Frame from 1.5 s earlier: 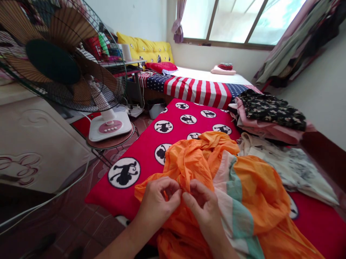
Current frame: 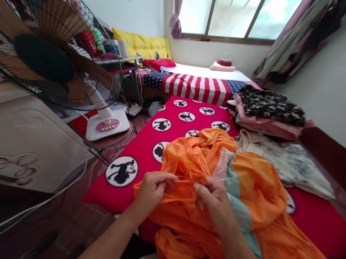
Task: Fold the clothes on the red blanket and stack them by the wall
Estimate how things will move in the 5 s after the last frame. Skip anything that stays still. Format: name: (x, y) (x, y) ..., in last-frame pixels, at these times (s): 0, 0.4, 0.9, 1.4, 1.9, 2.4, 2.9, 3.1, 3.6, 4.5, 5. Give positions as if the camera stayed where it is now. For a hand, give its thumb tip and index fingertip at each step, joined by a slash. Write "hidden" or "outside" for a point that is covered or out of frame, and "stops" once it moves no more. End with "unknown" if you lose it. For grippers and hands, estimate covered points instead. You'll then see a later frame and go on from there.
orange jacket with mint and white stripes: (219, 192) (219, 192) (220, 193) (220, 194) (219, 193) (220, 193) (216, 189) (218, 185) (218, 184) (216, 186) (216, 186)
left hand: (162, 183)/(177, 178) (192, 200)/(192, 176) (181, 180)/(186, 180) (178, 179)/(178, 185) (180, 187)/(176, 192) (189, 192)/(182, 192) (166, 149)/(167, 147) (172, 155)/(174, 150) (186, 152)/(185, 153) (187, 156)/(186, 159) (188, 159)/(187, 161)
right hand: (194, 183)/(197, 194) (192, 179)/(192, 191) (191, 182)/(190, 182) (186, 186)/(176, 184) (183, 185)/(177, 187) (188, 162)/(186, 153) (189, 170)/(185, 173) (185, 170)/(181, 171) (192, 157)/(191, 159) (191, 163)/(189, 162) (191, 163)/(191, 162)

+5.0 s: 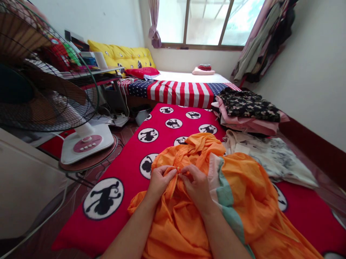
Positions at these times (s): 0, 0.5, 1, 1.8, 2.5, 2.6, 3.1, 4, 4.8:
orange jacket with mint and white stripes: (209, 196) (209, 194) (209, 195) (209, 196) (208, 198) (208, 198) (209, 199) (209, 200) (208, 203)
left hand: (177, 170)/(177, 173) (180, 176)/(176, 181) (181, 177)/(182, 177) (180, 174)/(180, 170) (177, 173)/(176, 167) (178, 173)/(177, 168) (179, 176)/(179, 171) (179, 178)/(181, 184) (157, 170)/(160, 172)
right hand: (181, 174)/(180, 173) (185, 174)/(183, 175) (186, 173)/(184, 175) (183, 172)/(184, 171) (181, 175)/(181, 175) (181, 175)/(181, 176) (182, 177)/(181, 178) (184, 175)/(185, 178) (175, 189)/(173, 179)

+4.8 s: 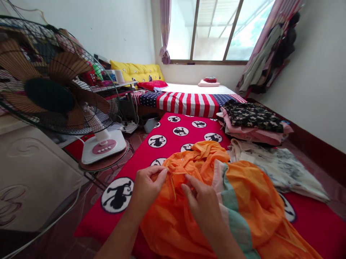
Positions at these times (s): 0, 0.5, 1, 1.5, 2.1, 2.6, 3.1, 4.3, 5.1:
orange jacket with mint and white stripes: (212, 201) (215, 207) (213, 209) (212, 192) (211, 194) (210, 191) (210, 191) (220, 200) (222, 204)
left hand: (168, 169)/(169, 172) (177, 181)/(178, 182) (149, 144)/(148, 147) (167, 100)/(164, 98) (190, 176)/(192, 177) (194, 163)/(196, 163) (186, 159)/(187, 159) (178, 157)/(185, 164) (179, 181)/(186, 186)
right hand: (183, 187)/(181, 179) (177, 190)/(176, 198) (191, 197)/(197, 213) (211, 187)/(213, 177) (199, 163)/(198, 161) (201, 163)/(200, 165) (209, 160)/(207, 161) (201, 179)/(200, 180) (207, 194)/(204, 190)

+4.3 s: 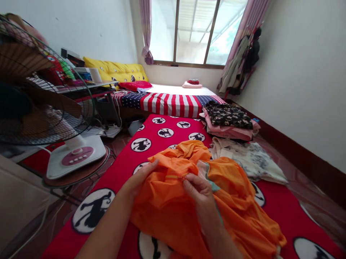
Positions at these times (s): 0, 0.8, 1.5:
left hand: (161, 161)/(169, 167) (161, 186)/(169, 189) (172, 195)/(162, 164)
right hand: (183, 181)/(182, 182) (188, 195)/(185, 192) (189, 194)/(186, 207)

